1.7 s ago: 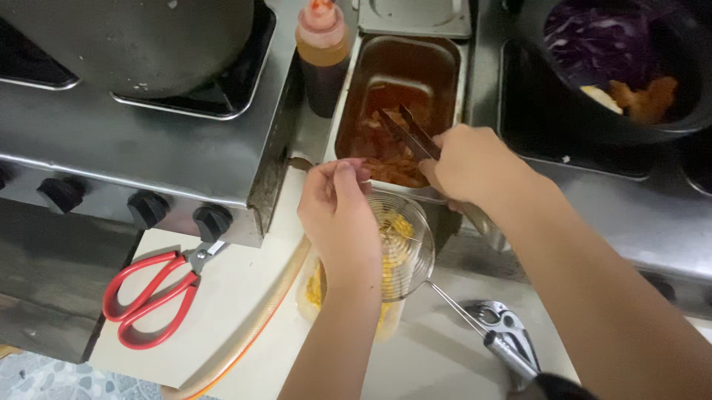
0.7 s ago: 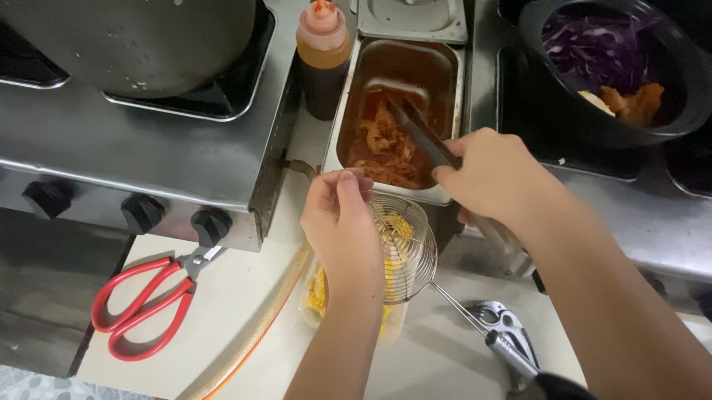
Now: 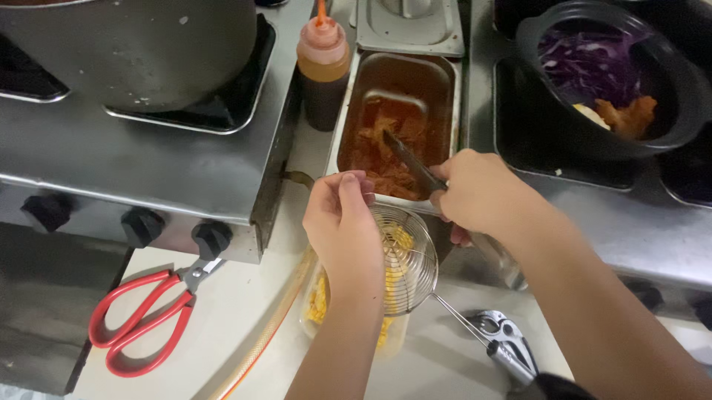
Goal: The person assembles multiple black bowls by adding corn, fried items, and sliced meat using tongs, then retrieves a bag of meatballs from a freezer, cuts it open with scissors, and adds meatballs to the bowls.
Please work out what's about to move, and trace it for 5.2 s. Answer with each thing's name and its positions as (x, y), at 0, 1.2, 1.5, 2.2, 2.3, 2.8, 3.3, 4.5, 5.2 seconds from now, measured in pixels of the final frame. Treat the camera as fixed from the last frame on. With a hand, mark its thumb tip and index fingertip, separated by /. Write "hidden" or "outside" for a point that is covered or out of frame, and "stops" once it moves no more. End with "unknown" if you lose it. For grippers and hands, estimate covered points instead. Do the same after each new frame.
metal tongs: (448, 202) (453, 253) (458, 251) (683, 244) outside outside outside (460, 222) (424, 196)
large orange kimchi piece: (384, 133) (407, 132) (409, 132) (548, 26) (648, 14) outside outside hidden hidden
left hand: (349, 180)/(365, 181) (390, 231)/(402, 232) (397, 226)/(411, 231) (618, 250)/(629, 250) outside outside outside (357, 233)/(371, 229) (336, 204)/(349, 202)
right hand: (439, 199)/(426, 179) (454, 262)/(449, 223) (458, 263)/(456, 224) (684, 274)/(677, 202) outside outside outside (442, 219)/(440, 202) (422, 196)/(406, 176)

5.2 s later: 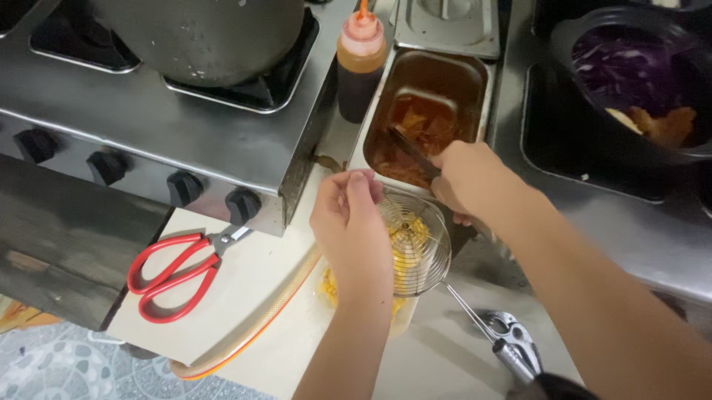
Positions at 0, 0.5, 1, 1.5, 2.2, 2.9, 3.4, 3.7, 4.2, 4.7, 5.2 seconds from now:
metal tongs: (445, 187) (469, 226) (466, 238) (472, 242) (567, 232) outside outside outside outside (549, 203) (476, 173)
small red kimchi piece: hidden (444, 110) (451, 133) (460, 128) (603, 68) outside outside outside hidden hidden hidden
left hand: (359, 179)/(372, 179) (401, 205)/(413, 207) (418, 222)/(429, 223) (442, 225)/(454, 229) (525, 225)/(535, 228) outside outside outside outside (464, 223)/(476, 229) (398, 142)/(402, 142)
right hand: (442, 186)/(429, 167) (467, 230)/(469, 190) (468, 256)/(475, 218) (472, 261)/(480, 220) (558, 256)/(579, 205) outside outside outside outside (550, 230)/(555, 165) (470, 188)/(483, 159)

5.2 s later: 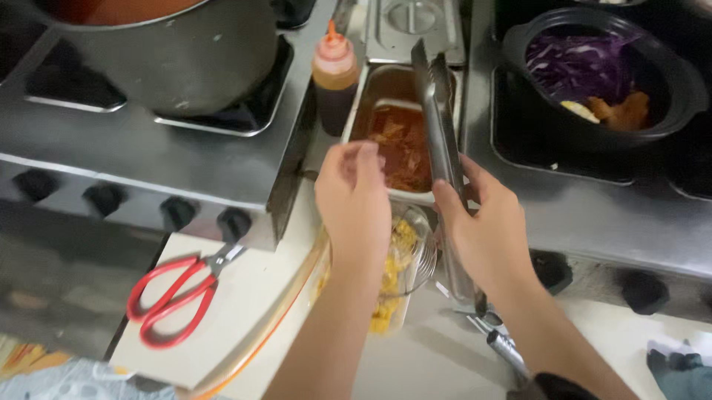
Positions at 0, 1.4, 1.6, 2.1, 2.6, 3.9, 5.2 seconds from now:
metal tongs: (446, 172) outside outside outside (492, 52) (439, 135) (418, 135)
steel pan lid: (413, 20) (415, 5) outside outside (419, 112) (392, 124) (392, 124)
left hand: (370, 150)/(375, 150) outside outside outside (414, 89)/(407, 87) (391, 133)/(393, 135) (413, 108)/(406, 110)
right hand: (442, 187)/(452, 159) outside outside outside (496, 48)/(479, 52) (434, 136)/(432, 144) (397, 68)/(405, 52)

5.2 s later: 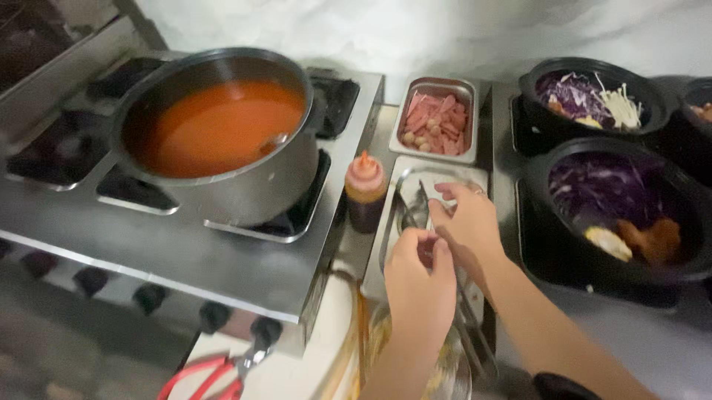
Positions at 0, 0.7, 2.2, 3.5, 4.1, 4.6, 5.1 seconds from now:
pale meatball: hidden hidden hidden hidden hidden (491, 96) (570, 210)
left hand: (443, 239)/(437, 237) (434, 124)/(420, 126) (512, 230)/(501, 227) (428, 138)/(428, 144) (423, 139)/(420, 145) (432, 145)/(434, 152) (463, 247)/(468, 258)
right hand: (427, 194)/(433, 176) (397, 130)/(389, 125) (567, 201)/(570, 199) (421, 119)/(430, 115) (420, 118)/(437, 106) (490, 96)/(495, 92) (585, 209)/(573, 195)

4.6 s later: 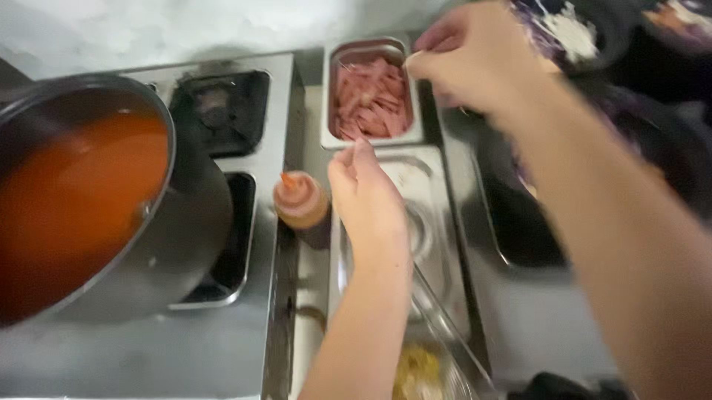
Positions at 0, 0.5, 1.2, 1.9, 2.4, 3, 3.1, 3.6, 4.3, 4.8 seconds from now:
pale meatball: (415, 64) (538, 182) hidden hidden hidden hidden hidden hidden hidden hidden
left hand: (358, 147)/(365, 151) (422, 289)/(434, 292) outside unknown
right hand: (413, 66)/(419, 57) (556, 180)/(538, 163) outside unknown

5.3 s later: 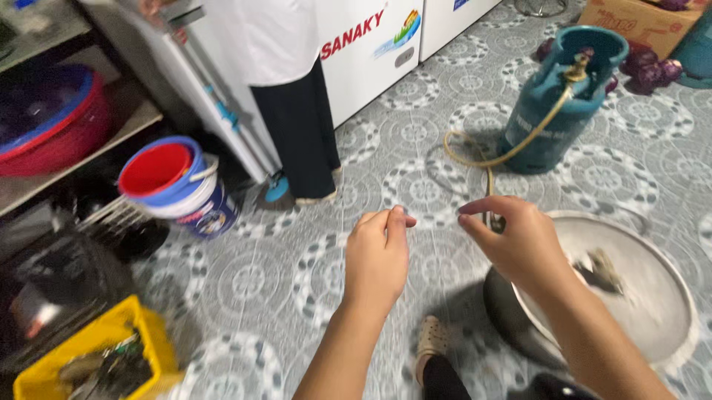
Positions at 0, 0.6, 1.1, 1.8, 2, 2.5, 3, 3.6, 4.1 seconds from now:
left hand: (399, 209)/(409, 223) (419, 17)/(417, 25) outside outside outside outside outside outside outside
right hand: (463, 223)/(465, 214) (427, 28)/(427, 31) outside outside outside outside outside stops

